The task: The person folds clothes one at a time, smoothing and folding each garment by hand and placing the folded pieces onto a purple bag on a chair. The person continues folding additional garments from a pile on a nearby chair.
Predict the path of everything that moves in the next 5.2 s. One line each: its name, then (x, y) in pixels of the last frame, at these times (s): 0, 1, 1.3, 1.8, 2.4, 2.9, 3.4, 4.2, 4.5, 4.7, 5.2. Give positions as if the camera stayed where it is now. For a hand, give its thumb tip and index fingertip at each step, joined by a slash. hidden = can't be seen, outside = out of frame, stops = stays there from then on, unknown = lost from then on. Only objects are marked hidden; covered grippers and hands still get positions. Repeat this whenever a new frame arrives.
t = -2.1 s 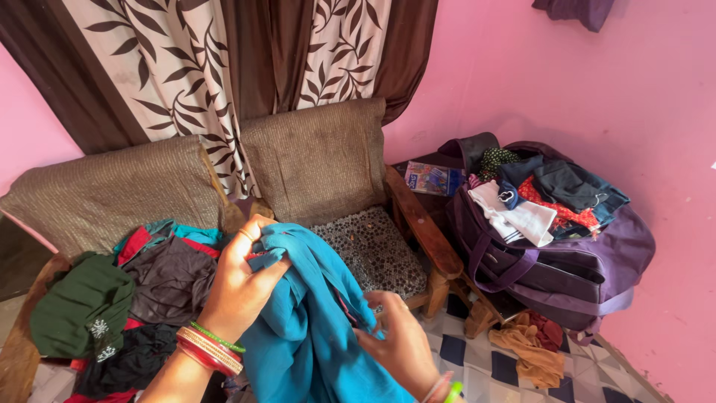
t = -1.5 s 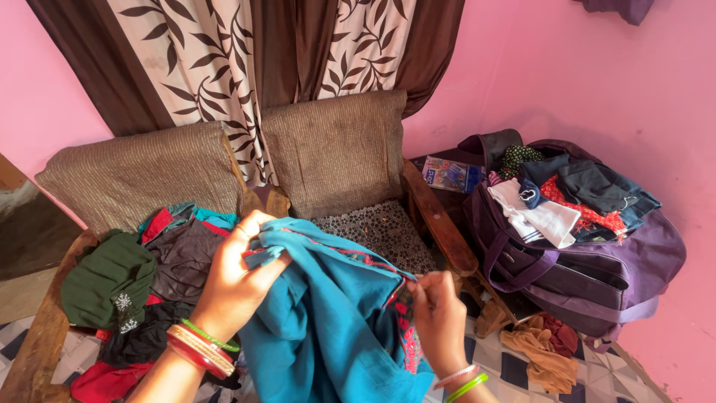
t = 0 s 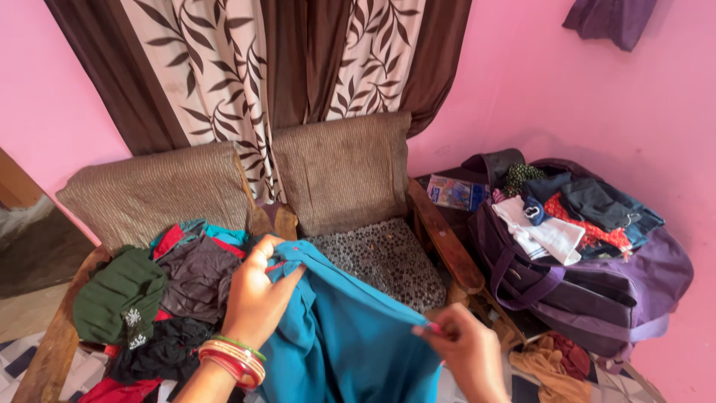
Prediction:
teal garment with red trim: (347, 336) (311, 339) (320, 342) (318, 344) (312, 351) (348, 352) (375, 369) (344, 356) (329, 358) (327, 354) (344, 363)
left hand: (303, 264)/(294, 253) (299, 262)/(295, 255) (297, 266)/(291, 259) (305, 274)/(298, 263) (288, 284)/(284, 273) (277, 291)/(271, 283) (365, 366)/(357, 279) (337, 298)/(332, 293) (324, 296)/(317, 286) (316, 285)/(308, 277) (330, 295)/(327, 287)
right hand: (411, 337)/(436, 333) (350, 377)/(362, 370) (379, 362)/(384, 355) (335, 378)/(343, 359) (372, 351)/(376, 346) (445, 323)/(449, 318) (400, 328)/(408, 320) (367, 397)/(377, 386) (371, 381)/(387, 373) (395, 357)/(400, 335) (376, 375)/(388, 373)

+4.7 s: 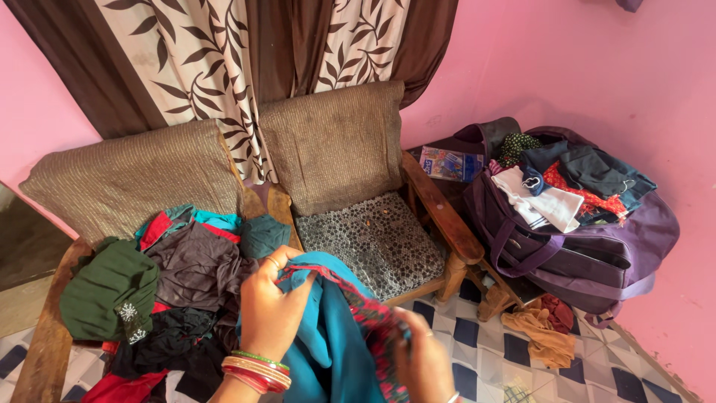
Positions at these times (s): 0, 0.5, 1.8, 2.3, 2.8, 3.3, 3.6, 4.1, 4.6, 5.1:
teal garment with red trim: (330, 336) (347, 342) (374, 383) (361, 361) (374, 378) (391, 392) (380, 382) (380, 388) (386, 328) (389, 300)
left hand: (315, 268)/(306, 260) (331, 277)/(327, 269) (355, 357)/(365, 322) (315, 314)/(310, 300) (340, 332)/(341, 319) (373, 366)/(370, 374) (391, 356)/(398, 369) (401, 366)/(411, 349) (381, 291)/(399, 207) (331, 256)/(349, 238)
right hand: (396, 332)/(401, 310) (377, 350)/(388, 346) (375, 360)/(381, 332) (430, 373)/(442, 358) (418, 362)/(417, 358) (415, 359)/(432, 365) (390, 384)/(398, 368) (399, 381)/(402, 307) (397, 281)/(395, 240) (465, 306)/(481, 287)

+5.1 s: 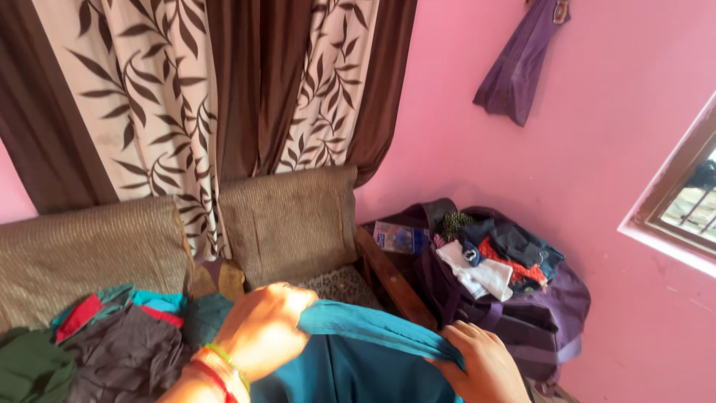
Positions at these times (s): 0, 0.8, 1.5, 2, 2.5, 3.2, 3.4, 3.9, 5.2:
teal garment with red trim: (358, 358) (363, 370) (365, 383) (366, 374) (351, 364) (346, 346) (337, 352) (338, 385) (367, 346)
left hand: (305, 314)/(322, 297) (356, 335)/(360, 313) (299, 357)/(271, 352) (329, 359)/(312, 370) (183, 366)/(180, 349) (264, 319)/(254, 336) (327, 312)/(319, 334) (338, 348)/(344, 326) (298, 291)/(331, 250)
right hand: (427, 360)/(439, 340) (387, 332)/(379, 304) (453, 299)/(454, 297) (404, 347)/(403, 338) (485, 310)/(480, 316) (434, 278)/(432, 286) (351, 311)/(358, 315) (344, 345)/(345, 306) (443, 285)/(459, 262)

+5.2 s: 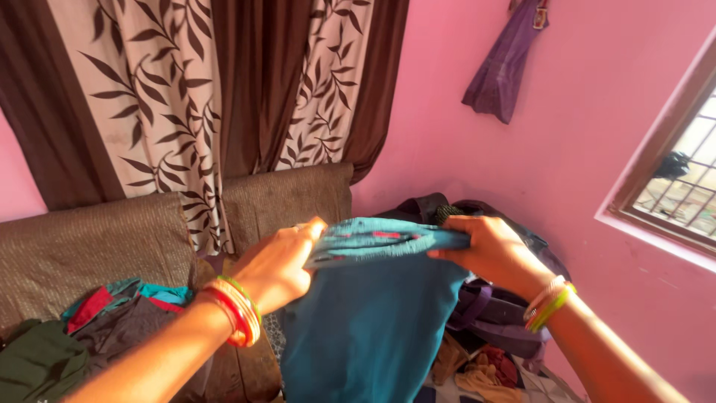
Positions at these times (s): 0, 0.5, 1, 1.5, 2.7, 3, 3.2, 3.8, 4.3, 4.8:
teal garment with red trim: (369, 313) (405, 312) (387, 331) (404, 286) (398, 314) (399, 322) (377, 335) (375, 358) (391, 352) (387, 374)
left hand: (308, 265)/(335, 230) (331, 280)/(363, 259) (373, 298)/(391, 276) (404, 337)/(396, 321) (401, 380)/(390, 361) (356, 332)/(348, 329) (359, 321)/(360, 319) (363, 347)/(358, 346) (387, 318)/(390, 307) (346, 350)/(354, 371)
right hand: (433, 260)/(447, 241) (445, 259)/(457, 250) (399, 306)/(416, 249) (417, 276)/(422, 269) (438, 279)/(432, 276) (476, 312)/(468, 314) (416, 348)/(449, 333) (411, 318)/(397, 285) (405, 357)/(414, 295) (410, 344)/(399, 313)

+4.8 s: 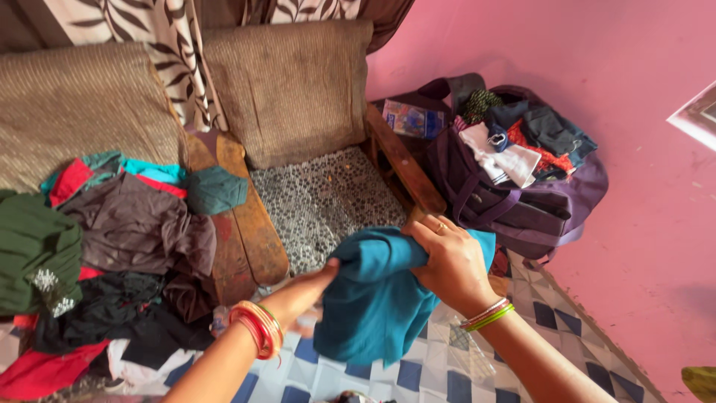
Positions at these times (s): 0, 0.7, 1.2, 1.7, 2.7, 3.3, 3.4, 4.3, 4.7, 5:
teal garment with red trim: (380, 293) (370, 310) (437, 283) (482, 170) (496, 110) (487, 144) (492, 143) (506, 119) stops
dark brown garment: (143, 227) (143, 227) (143, 227) (143, 227) (143, 227) (143, 227) (143, 227) (143, 227) (143, 227) (115, 202)
left hand: (334, 263)/(341, 280) (366, 275)/(376, 271) (431, 276)/(426, 230) (456, 196)/(435, 171) (469, 100)/(454, 90) (478, 170)/(475, 133) (482, 166)/(477, 129) (385, 180)/(375, 157) (244, 263)/(229, 244) (208, 294)/(194, 274)
right hand: (412, 267)/(405, 233) (424, 337)/(443, 268) (450, 268)/(445, 228) (492, 192)/(517, 149) (475, 130)/(471, 112) (476, 147)/(484, 132) (479, 145)/(487, 129) (384, 159)/(387, 128) (247, 254)/(246, 229) (219, 278)/(246, 258)

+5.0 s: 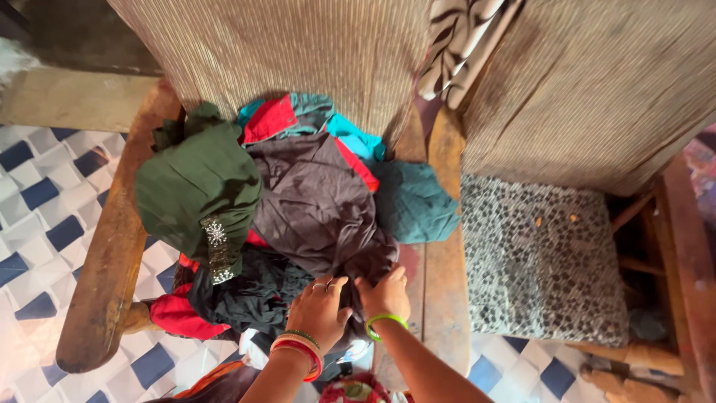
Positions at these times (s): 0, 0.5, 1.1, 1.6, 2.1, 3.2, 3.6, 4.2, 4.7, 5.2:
dark brown garment: (319, 213) (359, 249) outside outside outside outside outside outside outside outside
left hand: (347, 309)/(342, 274) (385, 305)/(388, 236) outside outside outside outside outside outside outside outside
right hand: (359, 279)/(394, 268) (448, 308)/(459, 309) outside outside outside outside outside outside outside outside

